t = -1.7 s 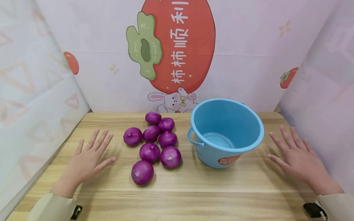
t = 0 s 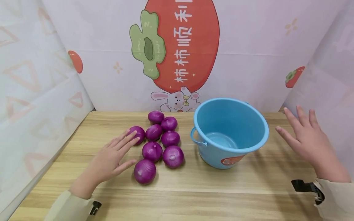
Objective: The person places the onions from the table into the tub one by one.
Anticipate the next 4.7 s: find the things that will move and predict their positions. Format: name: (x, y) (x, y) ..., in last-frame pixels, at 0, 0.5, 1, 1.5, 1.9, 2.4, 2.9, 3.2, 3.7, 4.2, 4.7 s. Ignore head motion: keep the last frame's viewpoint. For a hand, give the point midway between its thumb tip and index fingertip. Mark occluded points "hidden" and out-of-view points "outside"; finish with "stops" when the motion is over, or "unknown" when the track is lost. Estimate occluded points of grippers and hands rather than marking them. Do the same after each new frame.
left hand: (137, 150) (144, 157) (148, 164) (151, 170) (151, 172) stops
right hand: (283, 119) (278, 116) (270, 114) (261, 117) (253, 120) (251, 122) (251, 122) (251, 123) (253, 126) (252, 131) (252, 131)

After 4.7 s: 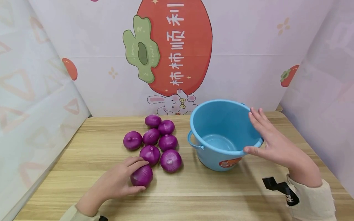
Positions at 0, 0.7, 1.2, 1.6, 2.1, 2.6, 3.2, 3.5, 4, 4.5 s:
purple onion: (142, 176) (140, 172) (139, 169) (138, 165) (137, 161) (140, 158) (145, 156) (147, 154) (151, 151) (155, 149)
left hand: (146, 177) (145, 174) (144, 170) (143, 166) (142, 163) (144, 159) (149, 157) (151, 155) (156, 152) (160, 150)

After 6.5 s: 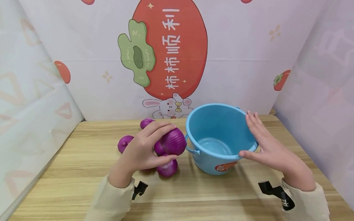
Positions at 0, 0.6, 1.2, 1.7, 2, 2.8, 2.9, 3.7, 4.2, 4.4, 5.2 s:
purple onion: (173, 142) (181, 138) (194, 133) (205, 132) (207, 135) (209, 152) stops
left hand: (177, 144) (186, 140) (200, 136) (210, 133) (213, 136) (214, 139) (214, 139) (198, 138) (190, 136) (189, 137) (177, 143)

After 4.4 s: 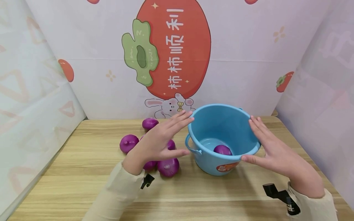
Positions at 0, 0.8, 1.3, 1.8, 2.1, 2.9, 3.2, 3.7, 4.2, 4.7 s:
left hand: (191, 137) (180, 143) (178, 150) (176, 157) (177, 160) (177, 167) (176, 169) stops

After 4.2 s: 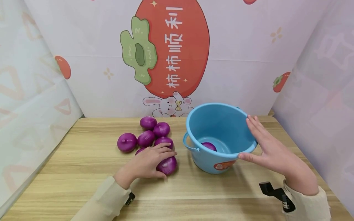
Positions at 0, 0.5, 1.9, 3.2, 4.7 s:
purple onion: (166, 165) (167, 164) (169, 161) (165, 159) (158, 150)
left hand: (172, 167) (172, 166) (173, 163) (170, 161) (163, 152)

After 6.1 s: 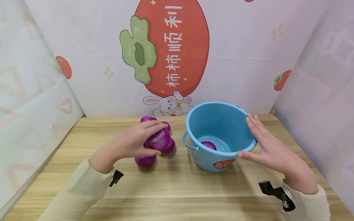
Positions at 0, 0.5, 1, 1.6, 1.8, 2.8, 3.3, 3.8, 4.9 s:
purple onion: (158, 139) (160, 134) (166, 129) (177, 124) (179, 123) (198, 123) (204, 125) (205, 127) (206, 136)
left hand: (163, 141) (165, 137) (172, 132) (183, 127) (185, 126) (205, 126) (211, 126) (211, 129) (207, 128)

